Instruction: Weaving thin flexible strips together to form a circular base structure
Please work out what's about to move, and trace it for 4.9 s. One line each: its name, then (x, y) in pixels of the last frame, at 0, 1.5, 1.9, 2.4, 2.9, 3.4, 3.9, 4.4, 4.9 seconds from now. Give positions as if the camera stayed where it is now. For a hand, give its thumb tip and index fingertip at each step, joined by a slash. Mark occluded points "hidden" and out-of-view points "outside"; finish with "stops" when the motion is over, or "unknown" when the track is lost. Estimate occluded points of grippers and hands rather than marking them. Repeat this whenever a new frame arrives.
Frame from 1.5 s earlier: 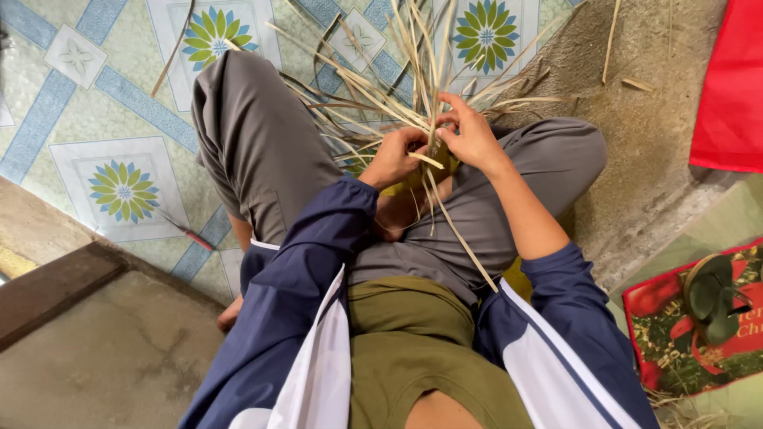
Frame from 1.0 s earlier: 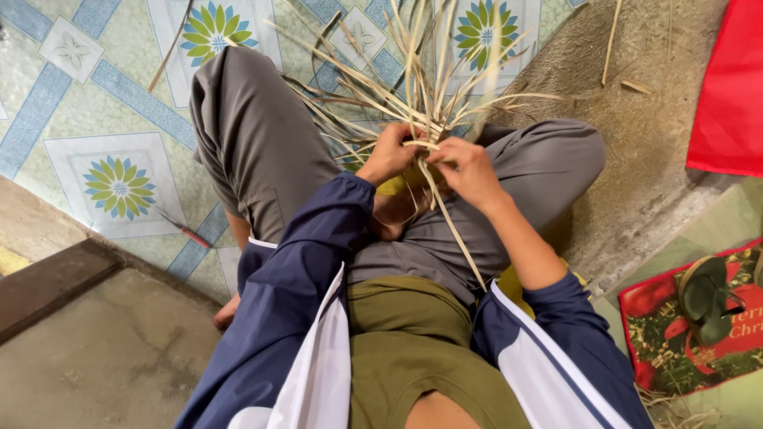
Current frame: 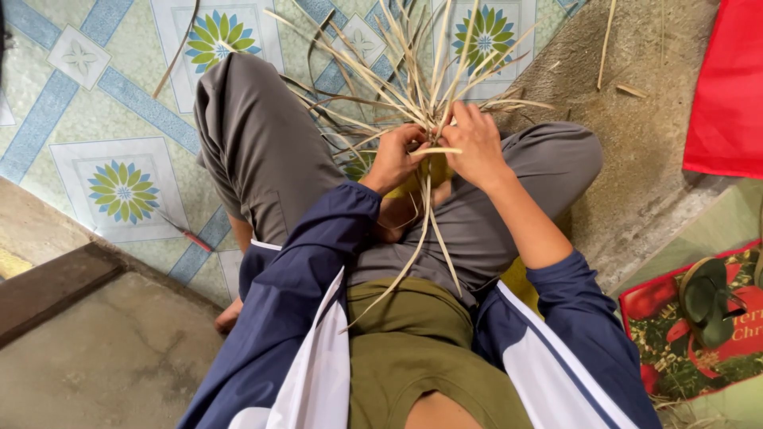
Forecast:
left hand: (432, 145)/(427, 143) (431, 141)/(428, 137) (430, 141)/(427, 137) (422, 131)/(413, 140) (425, 134)/(417, 134) (420, 133)/(411, 129) (432, 142)/(422, 130) (427, 145)/(419, 134) (432, 137)/(429, 126)
right hand: (442, 144)/(447, 139) (434, 127)/(436, 124) (425, 130)/(432, 125) (428, 124)/(436, 121) (428, 150)/(432, 147) (431, 162)/(429, 147) (438, 132)/(438, 126) (436, 127)/(439, 118) (438, 142)/(446, 137)

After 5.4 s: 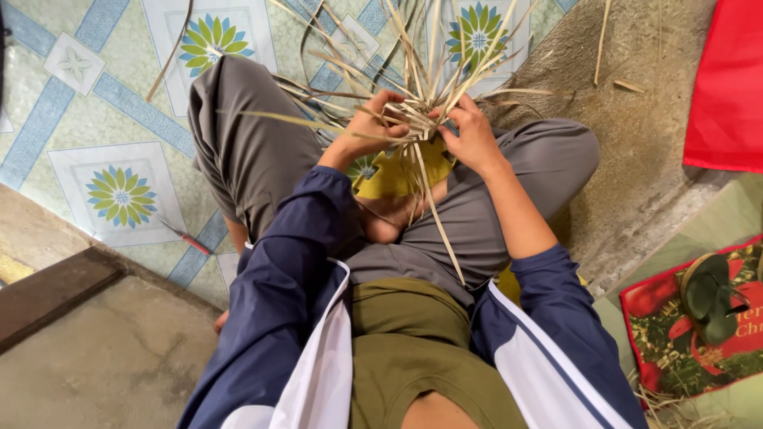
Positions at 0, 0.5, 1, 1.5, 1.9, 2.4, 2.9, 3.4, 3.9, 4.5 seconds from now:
woven bundle of straw strips: (424, 118) (426, 117) (426, 115) (426, 115) (426, 113) (430, 116) (426, 97) (434, 86) (424, 86) (428, 84)
left hand: (410, 131)/(405, 101) (404, 150)/(410, 128) (415, 123)/(409, 133) (426, 141)/(423, 133) (427, 138)/(422, 124) (419, 127)/(416, 123) (416, 122)/(414, 113) (422, 108)/(426, 102) (431, 108)/(430, 101) (434, 103)/(428, 99)
right hand: (438, 129)/(431, 115) (434, 142)/(432, 132) (434, 142)/(438, 135) (430, 138)/(432, 134) (433, 138)/(437, 133) (439, 140)/(438, 135) (432, 116)/(436, 110) (441, 103)/(448, 88) (435, 102)/(441, 97) (439, 99)/(442, 98)

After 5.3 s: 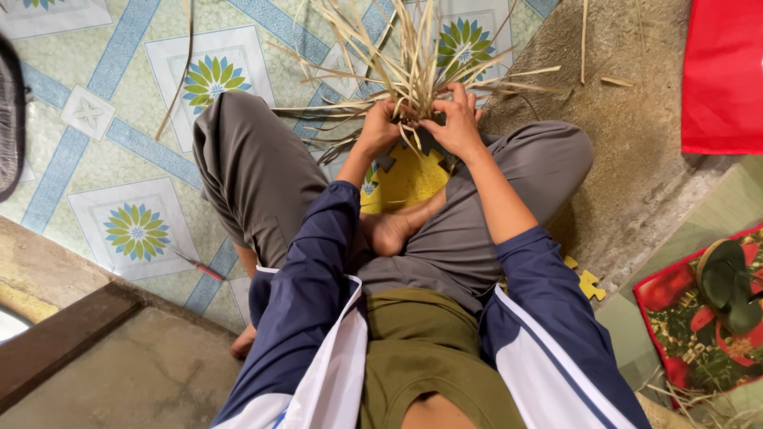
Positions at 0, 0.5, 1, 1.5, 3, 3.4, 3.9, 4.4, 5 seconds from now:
woven bundle of straw strips: (414, 105) (420, 109) (426, 113) (424, 114) (424, 109) (426, 107) (428, 107) (433, 111) (426, 108)
right hand: (420, 123)/(432, 118) (426, 126)/(434, 122) (418, 138)/(435, 129) (410, 155)/(413, 138) (442, 127)/(433, 111) (425, 131)/(432, 117) (433, 114)/(438, 111) (425, 144)/(435, 131) (433, 141)/(433, 130)

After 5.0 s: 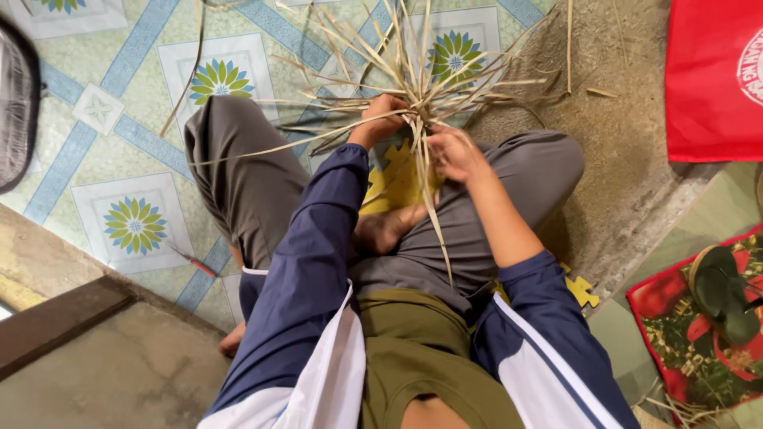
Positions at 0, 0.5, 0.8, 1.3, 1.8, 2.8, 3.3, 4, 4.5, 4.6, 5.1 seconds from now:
left hand: (409, 120)/(414, 121) (411, 117)/(390, 125) (413, 121)/(407, 125) (418, 131)/(414, 117) (417, 123)/(415, 120) (420, 113)/(416, 101) (422, 120)/(423, 107) (425, 119)/(421, 117) (426, 125)/(418, 114) (427, 124)/(419, 114) (415, 130)/(409, 121)
right hand: (424, 140)/(425, 131) (562, 9)/(483, 5) (436, 142)/(436, 120) (427, 123)/(426, 112) (431, 120)/(431, 110) (424, 121)/(425, 107) (427, 118)/(426, 111) (424, 122)/(429, 117) (422, 124)/(428, 116) (422, 126)/(426, 117) (421, 117)/(430, 114)

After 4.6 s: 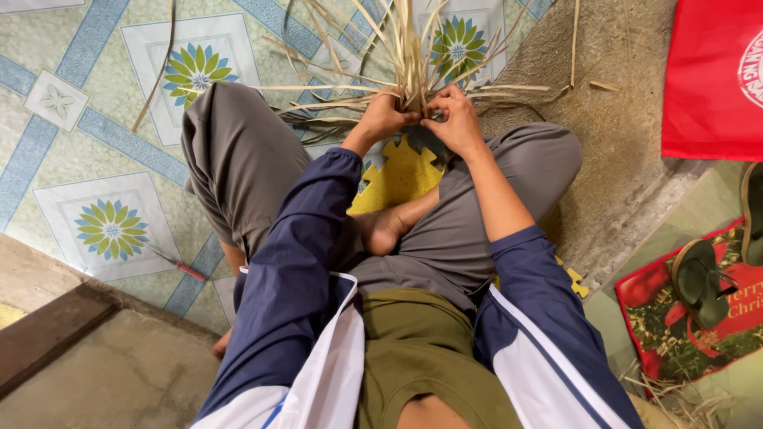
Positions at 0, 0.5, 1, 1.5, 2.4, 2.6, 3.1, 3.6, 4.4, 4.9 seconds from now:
left hand: (427, 120)/(418, 108) (414, 126)/(408, 116) (421, 122)/(411, 116) (415, 116)/(410, 112) (409, 126)/(405, 114) (407, 123)/(405, 113) (407, 126)/(400, 112) (400, 117)/(402, 110) (426, 111)/(441, 72) (427, 83)/(412, 87)
right hand: (421, 123)/(426, 113) (421, 113)/(430, 109) (420, 119)/(429, 114) (414, 118)/(426, 114) (411, 117)/(421, 108) (406, 112)/(420, 107) (410, 111)/(422, 109) (408, 115)/(412, 106) (424, 118)/(412, 98) (419, 134)/(420, 124)

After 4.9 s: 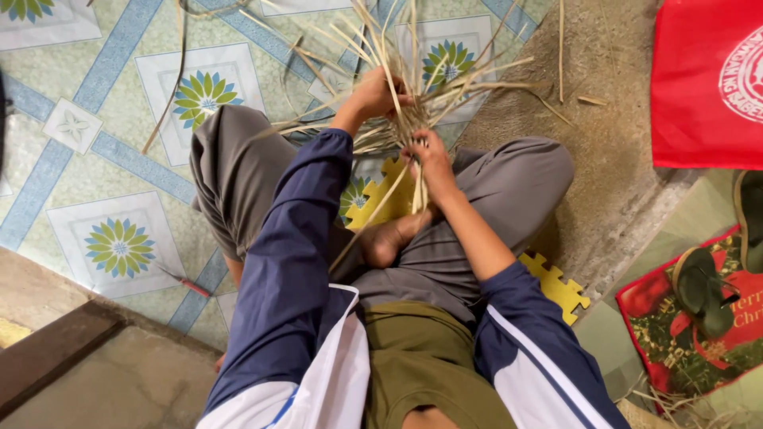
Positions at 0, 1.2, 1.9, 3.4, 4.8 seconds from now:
woven bundle of straw strips: (407, 110) (394, 99) (386, 97) (386, 101) (382, 94)
left hand: (414, 103)/(400, 107) (372, 149)/(414, 123) (397, 161)/(406, 135) (382, 173)/(403, 164) (379, 131)/(383, 153)
right hand: (408, 151)/(409, 142) (403, 273)/(390, 265) (407, 119)/(399, 116) (400, 126)/(399, 122) (385, 110)/(391, 117)

